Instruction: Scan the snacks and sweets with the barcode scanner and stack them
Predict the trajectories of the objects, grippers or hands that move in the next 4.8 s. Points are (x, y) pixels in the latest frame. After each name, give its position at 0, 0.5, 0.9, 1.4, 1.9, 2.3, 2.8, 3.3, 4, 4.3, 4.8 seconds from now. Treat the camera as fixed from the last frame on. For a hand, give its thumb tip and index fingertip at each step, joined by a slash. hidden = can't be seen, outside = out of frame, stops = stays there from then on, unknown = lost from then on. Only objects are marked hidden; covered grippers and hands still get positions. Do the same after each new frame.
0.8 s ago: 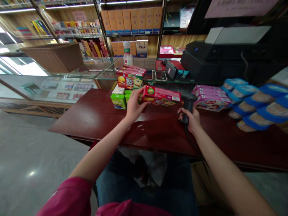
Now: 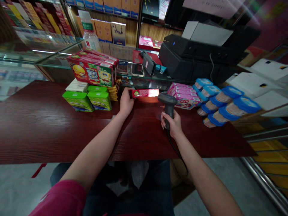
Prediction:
black barcode scanner: (169, 106) (183, 107) (220, 121) (214, 117) (203, 116) (148, 103) (140, 102) (142, 102) (147, 102) (165, 104) (167, 106)
red snack box: (145, 94) (149, 92) (178, 111) (190, 105) stops
red snack box: (91, 73) (91, 73) (91, 73) (91, 73) (91, 73) (91, 73) (96, 76) (105, 76) (122, 76) (151, 88) (145, 93)
left hand: (133, 98)/(133, 91) (138, 97)/(136, 88) (163, 113)/(162, 103) (176, 109)/(176, 103) (163, 105)/(164, 94) (96, 84)/(68, 68) (91, 82)/(66, 58) (96, 81)/(83, 66) (109, 82)/(101, 65) (133, 94)/(132, 81) (131, 98)/(133, 88)
right hand: (162, 112)/(164, 109) (173, 111)/(177, 113) (203, 121)/(208, 123) (199, 119)/(203, 121) (189, 120)/(193, 121) (142, 110)/(144, 106) (136, 108)/(137, 104) (137, 108)/(138, 104) (144, 104)/(143, 102) (170, 101)/(159, 101) (169, 109)/(163, 107)

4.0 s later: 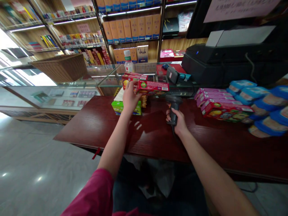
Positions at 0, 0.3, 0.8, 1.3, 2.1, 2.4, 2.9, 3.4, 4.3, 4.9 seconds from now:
black barcode scanner: (174, 107) (192, 108) (194, 111) (195, 111) (284, 133) (271, 127) (193, 109) (172, 113) (202, 109) (197, 119)
red snack box: (152, 88) (177, 95) (171, 100) (170, 100) (234, 123) (235, 118) stops
red snack box: (135, 80) (135, 80) (135, 80) (135, 80) (135, 80) (135, 80) (135, 80) (135, 85) (171, 94) (173, 103)
left hand: (142, 93)/(138, 81) (160, 101)/(160, 90) (158, 105)/(159, 96) (158, 105)/(159, 96) (209, 123)/(204, 115) (217, 120)/(208, 114) (163, 94)/(163, 86) (130, 89)/(125, 76) (156, 99)/(157, 92) (161, 107)/(164, 102)
right hand: (171, 108)/(170, 107) (197, 105)/(186, 106) (198, 112)/(190, 112) (199, 112)/(189, 112) (249, 132)/(275, 134) (241, 129)/(260, 130) (187, 115)/(189, 115) (171, 115)/(170, 115) (198, 113)/(197, 113) (195, 122)/(195, 122)

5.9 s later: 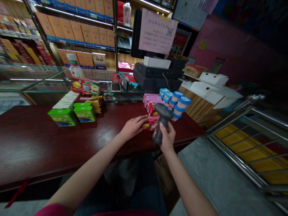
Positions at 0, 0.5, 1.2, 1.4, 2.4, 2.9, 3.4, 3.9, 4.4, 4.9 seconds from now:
black barcode scanner: (163, 118) (171, 116) (127, 109) (126, 109) (140, 116) (141, 116) (154, 117) (183, 123) (173, 121) (118, 116)
red snack box: (152, 123) (160, 115) (164, 115) stops
red snack box: (86, 87) (86, 87) (87, 88) (86, 87) (126, 107) (126, 107) (132, 116) (162, 124) (161, 122) (167, 121)
left hand: (145, 127)/(149, 119) (156, 120)/(158, 110) (78, 88)/(73, 74) (78, 89)/(72, 74) (117, 111)/(118, 105) (116, 112)/(118, 106) (123, 119)/(126, 112) (153, 128)/(158, 120) (155, 121)/(156, 109) (85, 113)/(83, 101)
right hand: (160, 122)/(160, 123) (169, 118)/(168, 120) (125, 114)/(122, 111) (125, 113)/(122, 111) (138, 121)/(139, 121) (138, 120)/(138, 119) (150, 123)/(150, 120) (177, 127)/(178, 126) (167, 126)/(168, 126) (118, 120)/(117, 119)

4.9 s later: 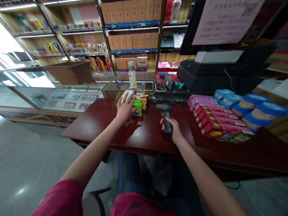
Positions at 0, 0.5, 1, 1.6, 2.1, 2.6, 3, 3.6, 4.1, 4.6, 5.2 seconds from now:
black barcode scanner: (166, 114) (181, 113) (179, 113) (183, 113) (195, 105) (206, 107) (201, 107) (183, 112) (180, 114) (178, 115) (176, 115)
green candy box: (137, 109) (150, 111) (160, 108) (161, 107) (173, 105) (188, 98) stops
green candy box: (137, 101) (137, 101) (137, 101) (137, 101) (137, 101) (137, 101) (137, 101) (138, 105) (145, 109) (156, 111) (154, 111)
left hand: (137, 107)/(137, 97) (147, 114)/(149, 107) (155, 112)/(155, 107) (156, 110)/(157, 103) (166, 110)/(172, 102) (181, 101)/(189, 94) (180, 105)/(188, 95) (137, 109)/(137, 97) (143, 111)/(146, 105) (151, 115)/(150, 109) (149, 114)/(150, 109)
right hand: (166, 118)/(164, 117) (182, 115)/(177, 115) (179, 115)/(177, 118) (183, 114)/(181, 117) (188, 113)/(194, 108) (195, 112)/(204, 110) (192, 112)/(199, 110) (183, 119)/(180, 116) (181, 120)/(178, 117) (179, 121)/(176, 118) (178, 122)/(174, 118)

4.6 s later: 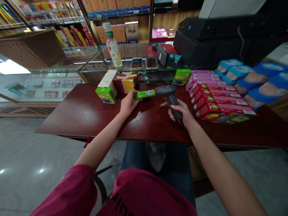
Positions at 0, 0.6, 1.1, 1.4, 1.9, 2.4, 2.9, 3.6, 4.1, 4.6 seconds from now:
black barcode scanner: (170, 98) (168, 98) (201, 88) (203, 87) (184, 89) (149, 99) (161, 96) (169, 96) (175, 94) (209, 85)
green candy box: (145, 94) (144, 95) (169, 87) (185, 77) (183, 77) stops
green candy box: (106, 95) (106, 95) (106, 95) (106, 95) (106, 95) (108, 95) (117, 102) (143, 93) (145, 93) (176, 86)
left hand: (140, 100)/(139, 93) (137, 99)/(139, 93) (167, 89)/(170, 83) (178, 83)/(187, 76) (168, 86)/(175, 71) (110, 99)/(102, 86) (112, 106)/(115, 99) (136, 98)/(137, 93) (139, 97)/(141, 90) (170, 89)/(175, 82)
right hand: (171, 106)/(168, 101) (169, 106)/(165, 102) (190, 95)/(194, 94) (191, 95)/(196, 93) (180, 98)/(181, 94) (151, 105)/(146, 104) (162, 102)/(157, 100) (170, 104)/(167, 102) (173, 100)/(172, 99) (186, 95)/(194, 86)

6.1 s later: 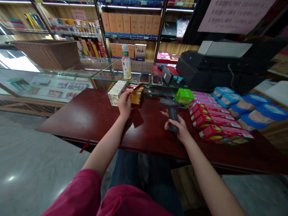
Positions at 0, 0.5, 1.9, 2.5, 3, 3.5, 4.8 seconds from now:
black barcode scanner: (171, 110) (164, 113) (193, 106) (168, 110) (171, 109) (165, 113) (186, 105)
yellow and maroon sweet packet: (136, 89) (145, 98) (169, 98) stops
yellow and maroon sweet packet: hidden hidden (138, 99) (138, 92) (141, 94) (148, 100) (171, 97)
left hand: (131, 94)/(132, 91) (144, 99)/(140, 100) (167, 102)/(170, 100) (139, 100)/(140, 88) (139, 97)/(139, 92) (146, 102)/(142, 101) (167, 101)/(171, 95)
right hand: (168, 119)/(166, 113) (164, 123)/(162, 116) (184, 110)/(187, 108) (167, 117)/(166, 114) (168, 118)/(168, 114) (164, 122)/(163, 117) (179, 111)/(183, 107)

